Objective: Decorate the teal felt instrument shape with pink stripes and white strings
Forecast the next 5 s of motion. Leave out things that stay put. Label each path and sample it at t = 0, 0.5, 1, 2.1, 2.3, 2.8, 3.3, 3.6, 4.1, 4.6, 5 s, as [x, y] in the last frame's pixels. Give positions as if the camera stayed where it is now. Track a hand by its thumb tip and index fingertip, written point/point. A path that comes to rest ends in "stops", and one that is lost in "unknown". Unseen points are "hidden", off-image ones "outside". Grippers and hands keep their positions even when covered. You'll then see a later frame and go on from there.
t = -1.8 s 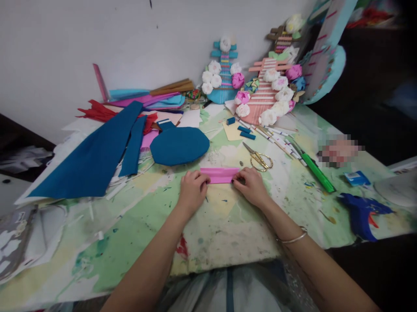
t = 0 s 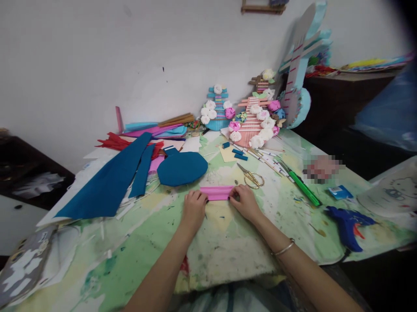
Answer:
pink crepe paper piece: [218, 193] [217, 193] [229, 198] [249, 220] [250, 222] [250, 221] [250, 221] [249, 221] [249, 220] [246, 221] [246, 222]
blue hot glue gun: [349, 224] [349, 224] [349, 224] [349, 224] [349, 224] [349, 224] [352, 221] [402, 241] [283, 229] [261, 217] [258, 216]
left hand: [205, 199]/[207, 200] [205, 197]/[207, 198] [214, 197]/[217, 199] [244, 234]/[241, 209] [245, 236]/[241, 210] [246, 233]/[240, 212] [246, 236]/[240, 211] stops
right hand: [231, 197]/[231, 197] [230, 198]/[229, 198] [243, 203]/[242, 205] [253, 245]/[251, 234] [255, 246]/[254, 231] [291, 239]/[289, 228] [337, 226]/[355, 233] [392, 253]/[404, 254] [273, 239]/[267, 231] [254, 221]/[250, 217] [252, 220]/[250, 224]

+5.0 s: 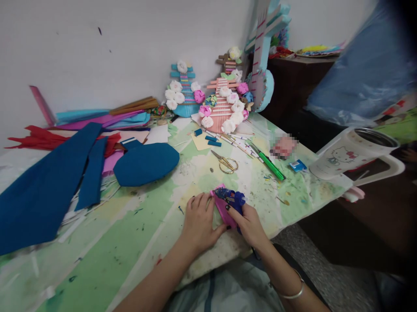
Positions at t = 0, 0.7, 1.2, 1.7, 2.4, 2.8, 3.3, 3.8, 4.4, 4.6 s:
blue hot glue gun: [234, 200] [234, 201] [234, 200] [235, 202] [241, 209] [245, 215] [251, 227] [260, 241] [257, 237] [253, 230]
right hand: [229, 206]/[228, 209] [229, 208]/[226, 207] [230, 207]/[227, 207] [231, 210]/[227, 210] [236, 217]/[233, 220] [238, 223]/[233, 224] [246, 237]/[239, 234] [255, 255]/[251, 256] [252, 248]/[252, 251] [247, 241]/[245, 241]

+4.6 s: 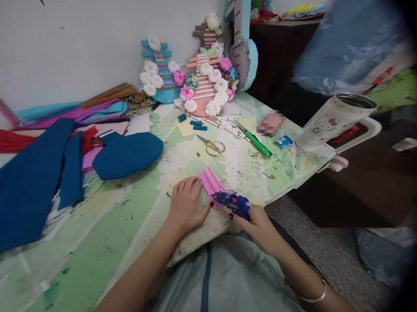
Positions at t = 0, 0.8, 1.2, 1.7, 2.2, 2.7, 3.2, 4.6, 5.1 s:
pink crepe paper piece: [212, 186] [214, 187] [214, 188] [214, 187] [214, 188] [215, 188] [215, 187] [204, 182] [206, 177]
blue hot glue gun: [236, 204] [246, 218] [244, 214] [248, 218] [272, 213] [321, 186] [303, 160] [292, 161] [292, 161]
left hand: [210, 202]/[205, 182] [210, 202]/[205, 182] [210, 202]/[205, 182] [210, 202]/[205, 183] [211, 200]/[206, 183] [211, 196]/[206, 183] [212, 196]/[206, 184] [204, 192]/[205, 184] [193, 179]/[194, 175]
right hand: [233, 214]/[232, 216] [242, 231]/[235, 228] [240, 228]/[233, 224] [244, 231]/[237, 228] [264, 225]/[261, 216] [306, 191]/[302, 194] [296, 167]/[304, 162] [209, 186]/[207, 189] [205, 181]/[209, 185]

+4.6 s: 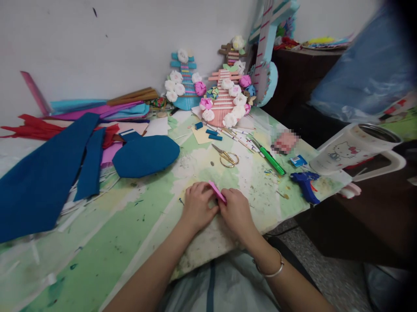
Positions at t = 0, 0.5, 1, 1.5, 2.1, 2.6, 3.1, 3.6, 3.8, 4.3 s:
pink crepe paper piece: [218, 192] [222, 188] [217, 194] [216, 198] [212, 193] [212, 194] [197, 168] [189, 178] [191, 176] [195, 172]
left hand: [216, 203]/[218, 195] [209, 189]/[209, 185] [207, 188]/[207, 185] [204, 185]/[203, 184] [199, 183]/[197, 180] [198, 182]/[195, 181] [198, 173]/[193, 168] [191, 175]/[184, 171] [192, 176]/[186, 174] [195, 176]/[190, 176]
right hand: [222, 198]/[220, 201] [220, 192]/[223, 197] [211, 197]/[210, 195] [210, 200]/[211, 203] [211, 213]/[213, 202] [212, 214]/[212, 200] [196, 186]/[194, 175] [190, 180]/[189, 182] [194, 176]/[192, 181] [196, 169]/[194, 172]

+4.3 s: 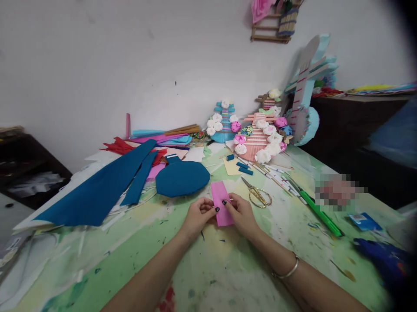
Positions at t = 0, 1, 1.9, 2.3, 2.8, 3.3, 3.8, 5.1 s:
pink crepe paper piece: [222, 204] [233, 218] [232, 217] [232, 215] [233, 215] [233, 217] [214, 198] [186, 187]
gold scissors: [257, 194] [257, 194] [257, 194] [257, 194] [257, 194] [257, 194] [254, 191] [224, 216]
left hand: [222, 208]/[215, 207] [230, 224]/[226, 221] [219, 226]/[224, 224] [219, 225]/[223, 222] [222, 228]/[224, 224] [232, 229]/[230, 228] [217, 205]/[214, 205] [194, 192]/[190, 188]
right hand: [223, 201]/[220, 203] [227, 201]/[227, 200] [229, 206]/[229, 205] [230, 204]/[231, 192] [231, 202]/[230, 198] [228, 203]/[227, 194] [258, 195]/[259, 193] [217, 225]/[223, 221]

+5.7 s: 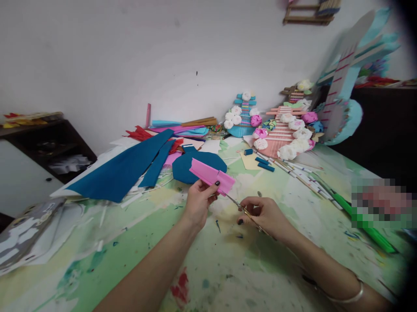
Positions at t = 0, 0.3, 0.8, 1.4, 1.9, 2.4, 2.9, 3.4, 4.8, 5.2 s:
pink crepe paper piece: [212, 177] [214, 177] [215, 177] [210, 179] [213, 181] [213, 181] [218, 180] [216, 176] [224, 182] [224, 181]
left hand: [222, 182]/[216, 179] [223, 183]/[218, 180] [224, 183]/[218, 178] [217, 181]/[213, 180] [219, 183]/[216, 180] [217, 183]/[203, 179] [221, 183]/[216, 172] [218, 180]/[212, 169] [221, 183]/[219, 174] [222, 184]/[220, 174]

